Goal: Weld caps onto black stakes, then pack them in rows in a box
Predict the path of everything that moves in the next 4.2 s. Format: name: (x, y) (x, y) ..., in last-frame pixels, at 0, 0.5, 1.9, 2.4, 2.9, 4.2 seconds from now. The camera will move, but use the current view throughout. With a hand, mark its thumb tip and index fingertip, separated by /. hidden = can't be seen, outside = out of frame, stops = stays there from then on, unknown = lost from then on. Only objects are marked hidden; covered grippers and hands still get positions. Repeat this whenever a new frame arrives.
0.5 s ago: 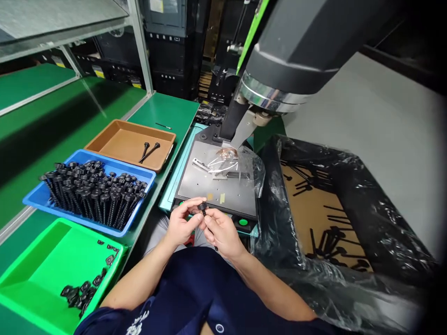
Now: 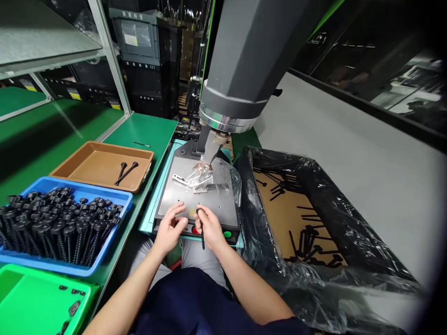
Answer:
black plastic stake: (202, 231) (202, 189) (205, 177) stops
left hand: (186, 218)/(187, 208) (196, 176)/(191, 167) (195, 168)/(193, 158) (196, 169)/(192, 159) (182, 172)/(175, 165) (164, 220)/(157, 209)
right hand: (198, 209)/(195, 207) (202, 181)/(201, 176) (216, 167)/(213, 162) (210, 183)/(209, 178) (214, 202)/(210, 201) (228, 233)/(238, 220)

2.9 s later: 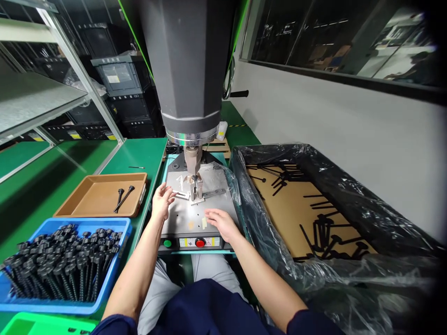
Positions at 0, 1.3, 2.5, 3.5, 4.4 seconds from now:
black plastic stake: (194, 190) (194, 190) (194, 190) (194, 190) (198, 181)
clear plastic film: (203, 186) (203, 186) (203, 186) (195, 182) (190, 181)
left hand: (172, 189)/(166, 182) (165, 240)/(158, 230) (183, 188)/(184, 184) (185, 184)/(178, 175) (184, 182)/(177, 174)
right hand: (208, 213)/(206, 212) (233, 241)/(241, 225) (235, 241)/(240, 222) (192, 204)/(188, 195) (193, 181)/(193, 176)

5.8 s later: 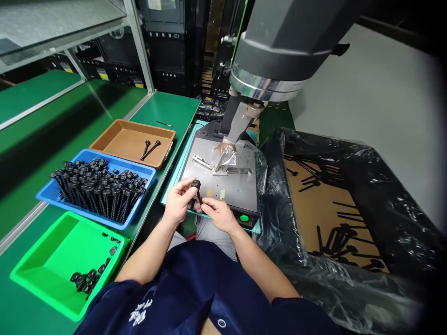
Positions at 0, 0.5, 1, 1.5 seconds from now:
black plastic stake: (199, 195) (192, 200) (77, 256) (59, 204)
small black cap: (196, 183) (190, 184) (100, 221) (41, 188)
left hand: (197, 189)/(195, 180) (190, 194)/(192, 191) (110, 225)/(111, 223) (51, 197)/(51, 196)
right hand: (200, 205)/(196, 203) (189, 213)/(192, 210) (172, 229)/(172, 224) (179, 228)/(179, 224)

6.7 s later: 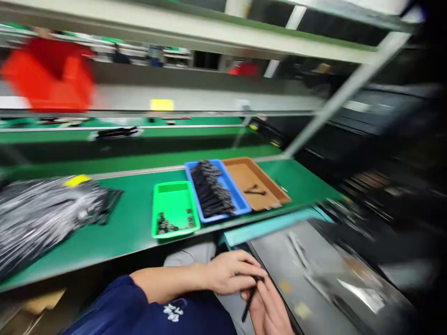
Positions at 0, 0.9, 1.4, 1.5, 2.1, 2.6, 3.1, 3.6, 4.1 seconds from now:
black plastic stake: (250, 300) (306, 287) (335, 271) (338, 270) (337, 270) stops
small black cap: (259, 278) (347, 289) hidden hidden hidden hidden hidden hidden hidden
clear plastic film: (363, 288) outside outside outside (432, 296) (428, 293) (407, 294) (385, 293) (413, 313)
left hand: (259, 286)/(272, 280) (365, 277)/(355, 265) (385, 282)/(382, 259) (389, 283)/(387, 259) (389, 280)/(385, 255) (391, 283)/(388, 257) (380, 285)/(386, 261) (373, 288)/(378, 255) (378, 291)/(389, 254)

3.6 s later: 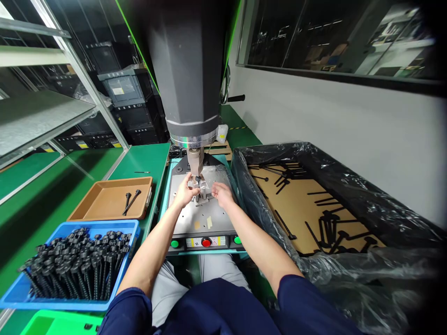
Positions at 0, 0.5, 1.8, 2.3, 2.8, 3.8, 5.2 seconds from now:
clear plastic film: (203, 187) (208, 187) (204, 187) (204, 187) (204, 187) (204, 187) (195, 180)
left hand: (200, 191)/(190, 173) (201, 192)/(189, 171) (178, 248)/(169, 236) (184, 254)/(173, 235) (175, 251)/(171, 238) (178, 215)/(176, 210) (186, 178)/(183, 175)
right hand: (213, 186)/(213, 183) (211, 205)/(210, 201) unknown

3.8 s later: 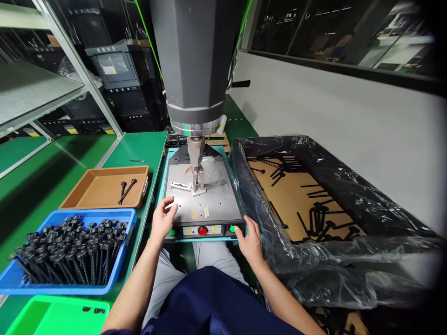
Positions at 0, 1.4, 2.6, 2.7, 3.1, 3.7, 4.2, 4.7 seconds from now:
black plastic stake: (196, 181) (196, 179) (195, 208) (192, 209) (190, 224) stops
small black cap: hidden hidden (192, 211) (188, 209) (185, 211) stops
clear plastic film: (206, 177) (193, 170) (197, 182) stops
left hand: (176, 204)/(173, 200) (185, 168)/(181, 164) (194, 218)/(193, 209) (190, 216)/(190, 208) (186, 215)/(186, 207) (188, 219)/(187, 209) stops
right hand: (237, 226)/(242, 216) (197, 171)/(195, 169) (191, 221)/(192, 205) (190, 223)/(188, 213) (187, 234)/(184, 235) (186, 235)/(186, 236) stops

